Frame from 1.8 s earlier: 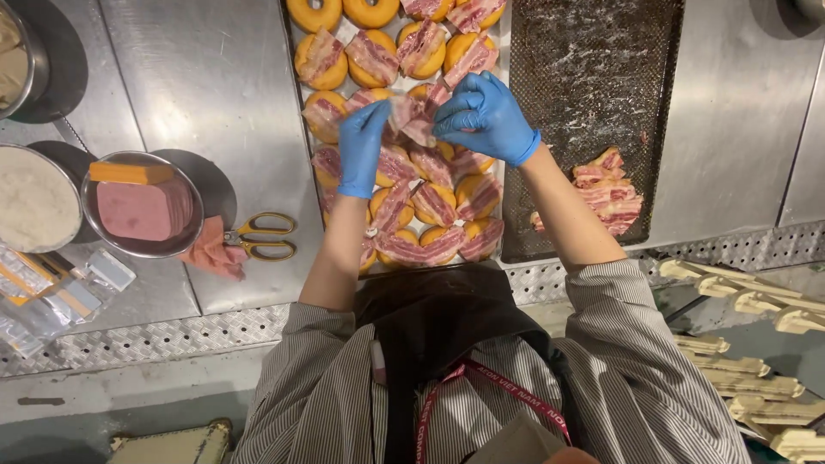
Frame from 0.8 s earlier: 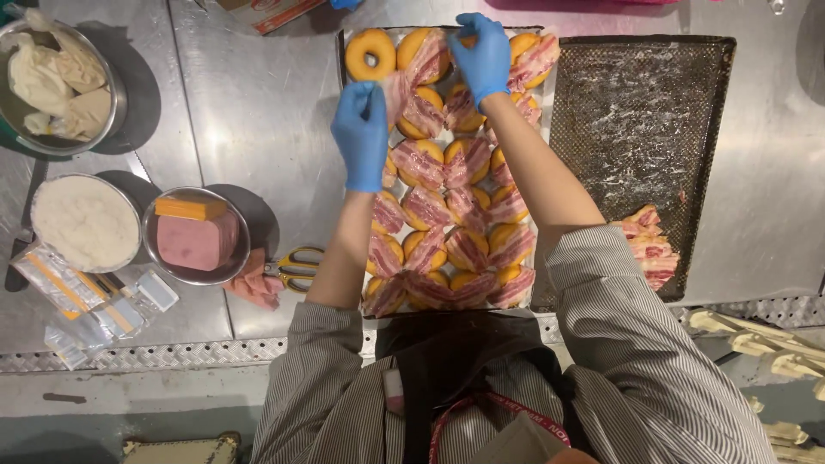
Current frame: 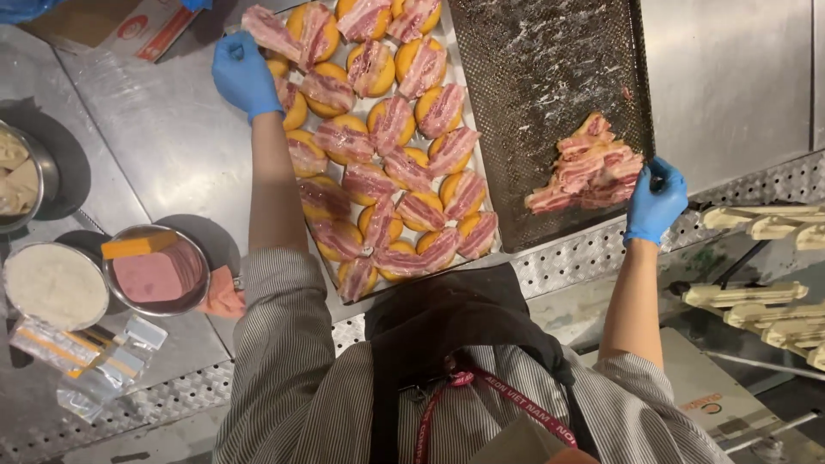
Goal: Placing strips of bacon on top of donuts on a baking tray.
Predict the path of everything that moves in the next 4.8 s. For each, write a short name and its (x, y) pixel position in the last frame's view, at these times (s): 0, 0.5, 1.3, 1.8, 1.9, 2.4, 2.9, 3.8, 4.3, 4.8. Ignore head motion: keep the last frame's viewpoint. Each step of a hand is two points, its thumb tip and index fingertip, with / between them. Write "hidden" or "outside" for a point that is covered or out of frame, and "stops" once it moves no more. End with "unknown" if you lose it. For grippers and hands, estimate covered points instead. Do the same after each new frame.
pale bacon strip: (271, 31) (250, 54) outside stops
ragged bacon strip: hidden hidden (590, 106) (507, 112) (500, 112) (491, 122) (486, 116) (475, 122) (476, 124) (495, 118)
left hand: (245, 33)/(248, 42) (235, 46)/(216, 49) (396, 95)/(389, 85) (509, 123)/(507, 106) (503, 124)/(501, 103) (504, 130)/(492, 115) (489, 118)/(483, 115) (467, 114)/(462, 116) (463, 124)/(463, 117) (485, 125)/(480, 116)
right hand: (644, 169)/(654, 161) (627, 151)/(632, 143) (585, 102)/(592, 100) (518, 114)/(514, 111) (508, 115)/(504, 112) (499, 116)/(495, 115) (500, 114)/(499, 112) (505, 124)/(494, 105) (505, 116)/(501, 109) (517, 116)/(518, 103)

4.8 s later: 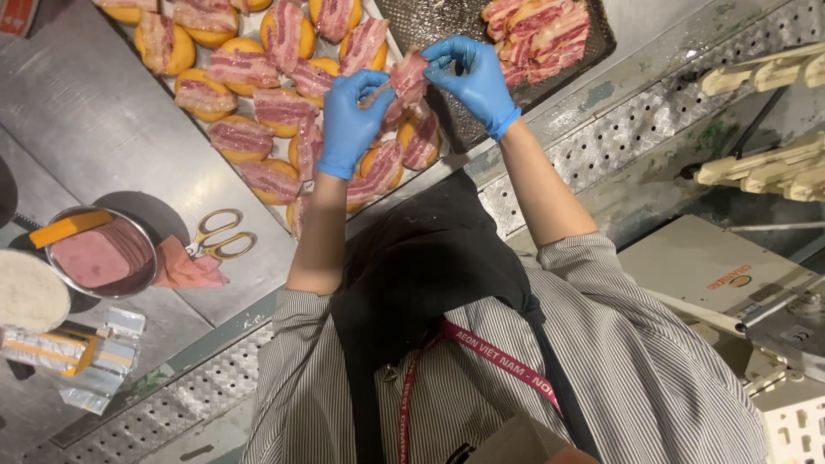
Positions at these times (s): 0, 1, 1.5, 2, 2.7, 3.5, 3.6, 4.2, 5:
ragged bacon strip: (406, 80) (454, 57) stops
narrow bacon strip: hidden hidden (495, 5) (355, 73) (323, 103) (279, 131) (279, 129) (326, 74) (321, 111)
dark red bacon strip: hidden hidden (503, 9) (353, 89) (343, 119) (353, 90) (348, 74) (366, 72) (366, 72)
left hand: (393, 92)/(386, 82) (379, 70)/(365, 44) (427, 48)/(420, 25) (355, 90)/(353, 73) (301, 104)/(294, 99) (262, 144)/(260, 148) (264, 143)/(261, 147) (324, 76)/(316, 74) (319, 136)/(308, 141)
right hand: (428, 75)/(427, 59) (564, 14)/(568, 11) (505, 11)/(510, 6) (370, 82)/(358, 77) (383, 106)/(378, 104) (379, 86)/(382, 73) (375, 72)/(379, 59) (408, 74)/(423, 46) (578, 36)/(585, 22)

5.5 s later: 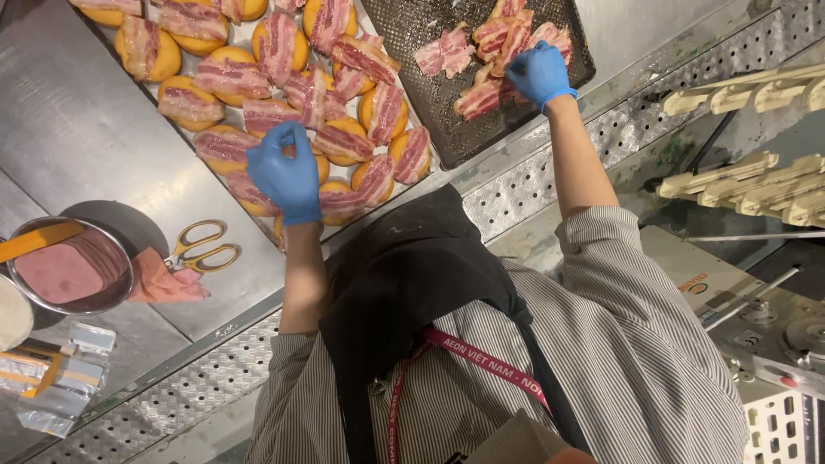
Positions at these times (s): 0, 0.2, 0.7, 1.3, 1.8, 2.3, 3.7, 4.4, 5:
pink bacon strip: hidden (513, 62) (393, 116) (376, 129) (377, 154) (330, 144) (343, 138) stops
streaky bacon strip: hidden (518, 66) (397, 121) (385, 123) (386, 158) (431, 103) (377, 106) stops
pink bacon strip: hidden hidden hidden hidden hidden hidden (536, 49) (530, 42) (388, 101)
streaky bacon strip: hidden hidden hidden hidden hidden hidden hidden (534, 48) (391, 106)
left hand: (298, 126)/(295, 127) (320, 116)/(315, 115) (389, 114)/(384, 107) (364, 134)/(363, 134) (368, 139)/(366, 137) (310, 158)/(309, 164) (329, 151)/(299, 133) (342, 131)/(326, 116) (383, 113)/(371, 106)
right hand: (505, 72)/(515, 69) (506, 59)/(510, 57) (405, 115)/(402, 112) (395, 121)/(397, 123) (385, 143)/(394, 135) (445, 102)/(452, 100) (535, 71)/(550, 56) (529, 52)/(535, 42) (414, 96)/(410, 97)

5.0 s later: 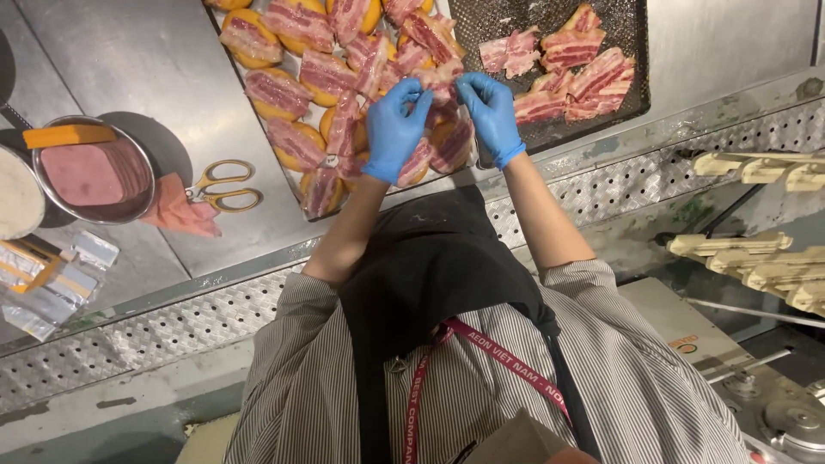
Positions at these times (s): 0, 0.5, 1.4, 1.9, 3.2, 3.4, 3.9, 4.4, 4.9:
pink bacon strip: (436, 84) (349, 112) (394, 142) (404, 154) (392, 159) stops
streaky bacon strip: (446, 85) (473, 70) (434, 141) stops
pink bacon strip: hidden hidden hidden hidden hidden (585, 63) (591, 59) (459, 72) (391, 98)
streaky bacon strip: hidden hidden hidden hidden hidden hidden (592, 65) (469, 76) (421, 90)
left hand: (429, 94)/(418, 85) (334, 129)/(330, 129) (393, 135)/(389, 138) (372, 143)/(367, 148) (372, 148)/(361, 149) (376, 148)/(365, 146) (378, 125)/(367, 123) (457, 96)/(448, 80) (377, 112)/(371, 127)
right hand: (461, 85)/(456, 85) (481, 69)/(482, 75) (476, 144)/(482, 138) (456, 151)/(461, 138) (413, 182)/(412, 172) (427, 167)/(427, 153) (579, 81)/(582, 82) (488, 79)/(484, 74) (439, 80)/(436, 83)

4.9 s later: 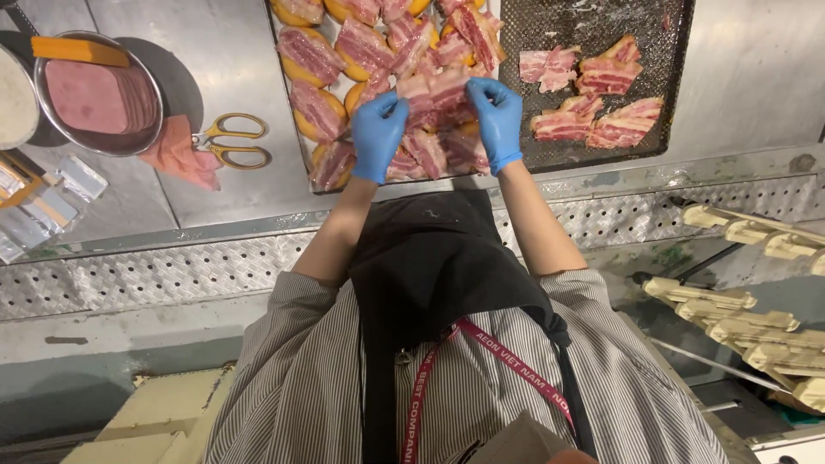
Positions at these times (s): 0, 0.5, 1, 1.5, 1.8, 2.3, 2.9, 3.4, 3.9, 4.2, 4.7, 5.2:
pink bacon strip: (423, 90) (371, 99) (370, 98) (346, 94) stops
streaky bacon strip: (449, 90) (475, 79) (453, 115) (375, 145) (357, 150) stops
pink bacon strip: hidden hidden (554, 114) (554, 114) (551, 109) (546, 100) (415, 88) (372, 114) (292, 123) (300, 156) (296, 161) (296, 161)
streaky bacon strip: hidden hidden hidden hidden hidden (550, 109) (437, 88) (405, 108) (420, 90) (402, 90) (289, 105) (289, 110)
left hand: (404, 100)/(394, 114) (352, 108)/(349, 103) (343, 80)/(333, 63) (310, 108)/(300, 92) (346, 154)/(337, 150) (353, 134)/(339, 124) (412, 106)/(412, 80) (365, 99)/(361, 95) (291, 122)/(287, 125) (297, 161)/(291, 168) (253, 126)/(243, 123) (258, 122)/(252, 130)
right hand: (471, 85)/(467, 87) (510, 78)/(507, 77) (463, 114)/(461, 111) (387, 129)/(388, 120) (519, 105)/(520, 89) (553, 120)/(556, 111) (431, 102)/(416, 97) (417, 113)/(400, 112) (428, 101)/(418, 102) (402, 104)/(395, 103) (297, 111)/(296, 107) (347, 86)/(337, 72)

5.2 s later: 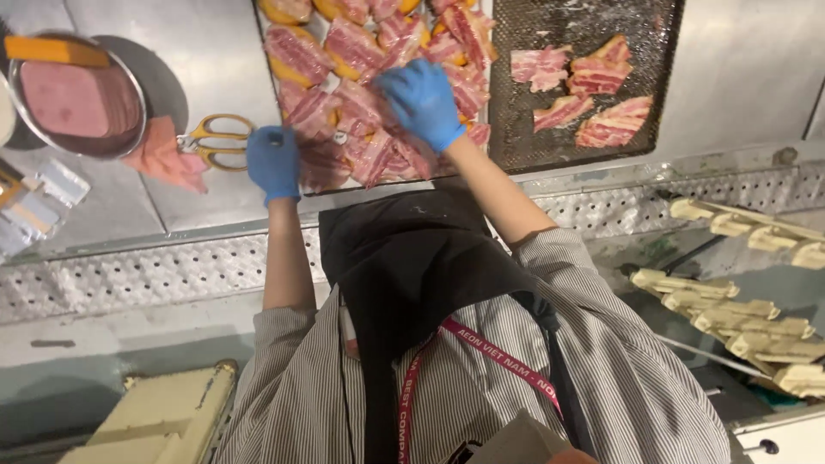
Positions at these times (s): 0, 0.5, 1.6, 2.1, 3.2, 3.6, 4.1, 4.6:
pale bacon strip: (562, 112) (567, 119) (643, 104) (633, 88) (475, 74) (492, 54) (453, 69) (463, 53)
streaky bacon strip: hidden (569, 120) (625, 102) (631, 77) (630, 63) (592, 65) (511, 70) (520, 58)
left hand: (290, 126)/(282, 135) (291, 112)/(280, 109) (606, 117)/(627, 86) (605, 117)/(615, 107) (456, 65)/(443, 63) (472, 55)/(459, 55) (438, 93)/(420, 82) (505, 73)/(500, 59)
right hand: (394, 93)/(386, 79) (581, 108)/(599, 111) (619, 111)/(621, 98) (637, 68)/(636, 62) (647, 52)/(656, 52) (620, 48)/(631, 43) (545, 61)/(549, 57) (685, 71)/(692, 58)

